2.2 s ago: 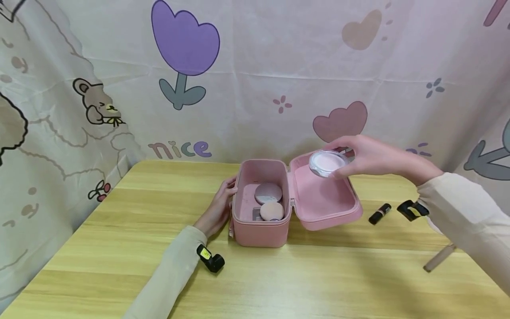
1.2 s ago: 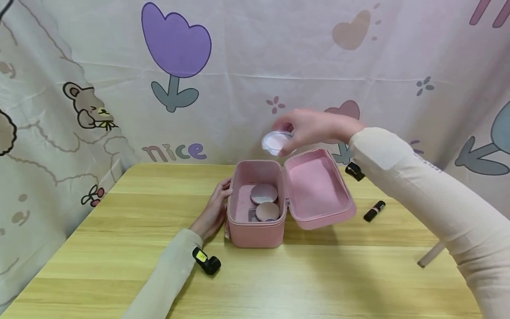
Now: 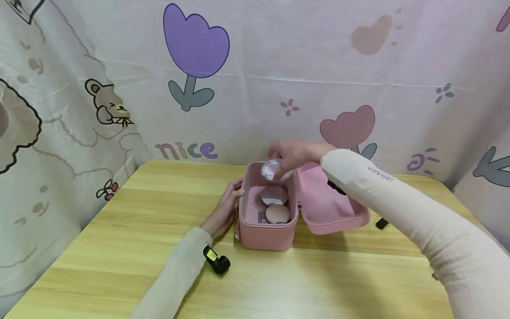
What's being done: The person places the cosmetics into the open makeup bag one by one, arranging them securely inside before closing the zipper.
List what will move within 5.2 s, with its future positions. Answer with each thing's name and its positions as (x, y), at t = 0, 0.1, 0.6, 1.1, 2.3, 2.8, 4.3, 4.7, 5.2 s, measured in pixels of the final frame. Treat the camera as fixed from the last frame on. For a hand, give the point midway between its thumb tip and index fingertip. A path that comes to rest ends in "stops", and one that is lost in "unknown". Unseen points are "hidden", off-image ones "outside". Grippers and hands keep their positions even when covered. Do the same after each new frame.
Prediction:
round pink compact with clear rim: (273, 170) (273, 172) (274, 191) (263, 194) stops
right hand: (267, 167) (267, 170) (265, 180) (268, 180) (293, 145) (321, 144) (374, 181) (375, 181) (412, 176)

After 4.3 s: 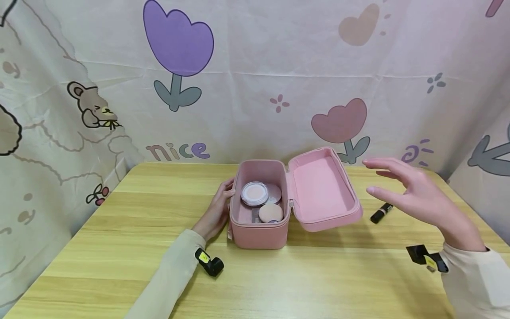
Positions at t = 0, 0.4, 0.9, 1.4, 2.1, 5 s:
right hand: (364, 178) (366, 178) (405, 170) (458, 173) (466, 201) unknown

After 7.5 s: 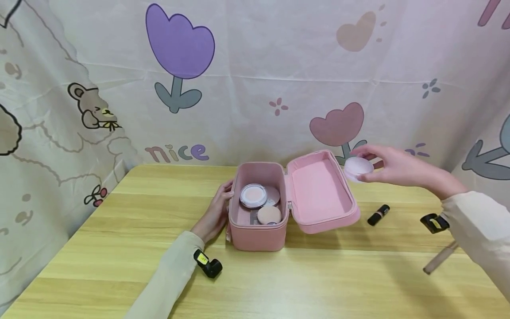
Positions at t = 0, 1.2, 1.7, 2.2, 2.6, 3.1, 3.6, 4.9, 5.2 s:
small round lilac jar: (358, 169) (337, 151) (319, 148) (291, 153) (268, 161) (266, 168) (267, 177) (269, 186) (269, 186)
right hand: (352, 168) (331, 148) (313, 144) (282, 150) (261, 157) (257, 165) (260, 175) (272, 152) (289, 129)

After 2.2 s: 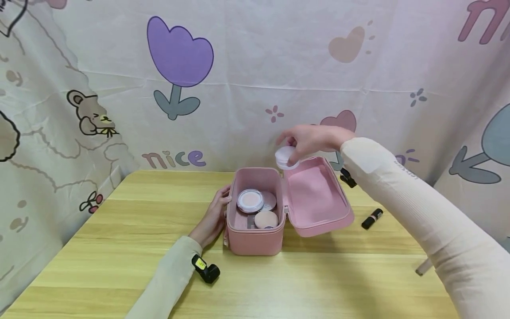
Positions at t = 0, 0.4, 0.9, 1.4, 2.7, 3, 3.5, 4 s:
small round lilac jar: (287, 158) (265, 165) (263, 173) (264, 182) (266, 190) stops
right hand: (279, 155) (258, 162) (254, 170) (257, 180) (269, 157) (285, 135) (316, 140) (370, 164)

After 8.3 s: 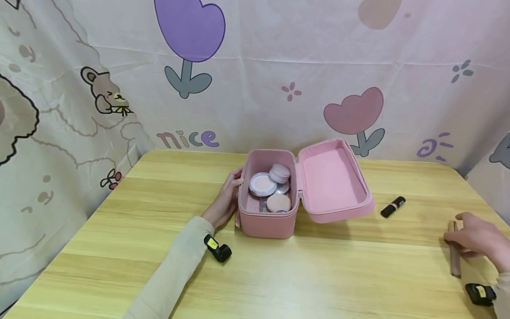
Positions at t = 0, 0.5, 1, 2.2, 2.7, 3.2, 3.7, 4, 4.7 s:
slim beige cosmetic tube with gold end: hidden hidden hidden (412, 208) (410, 191) (400, 165) (348, 134) (318, 137) (275, 149)

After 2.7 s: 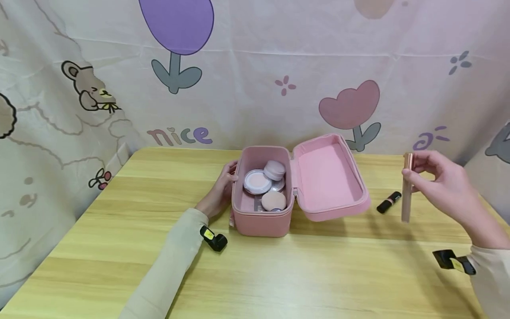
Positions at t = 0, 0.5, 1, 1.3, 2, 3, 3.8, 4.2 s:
slim beige cosmetic tube with gold end: (407, 188) (397, 162) (344, 131) (312, 134) (268, 148) (243, 165) (241, 186) (239, 193)
right hand: (404, 166) (392, 136) (334, 100) (303, 105) (255, 125) (230, 141) (231, 163) (229, 170)

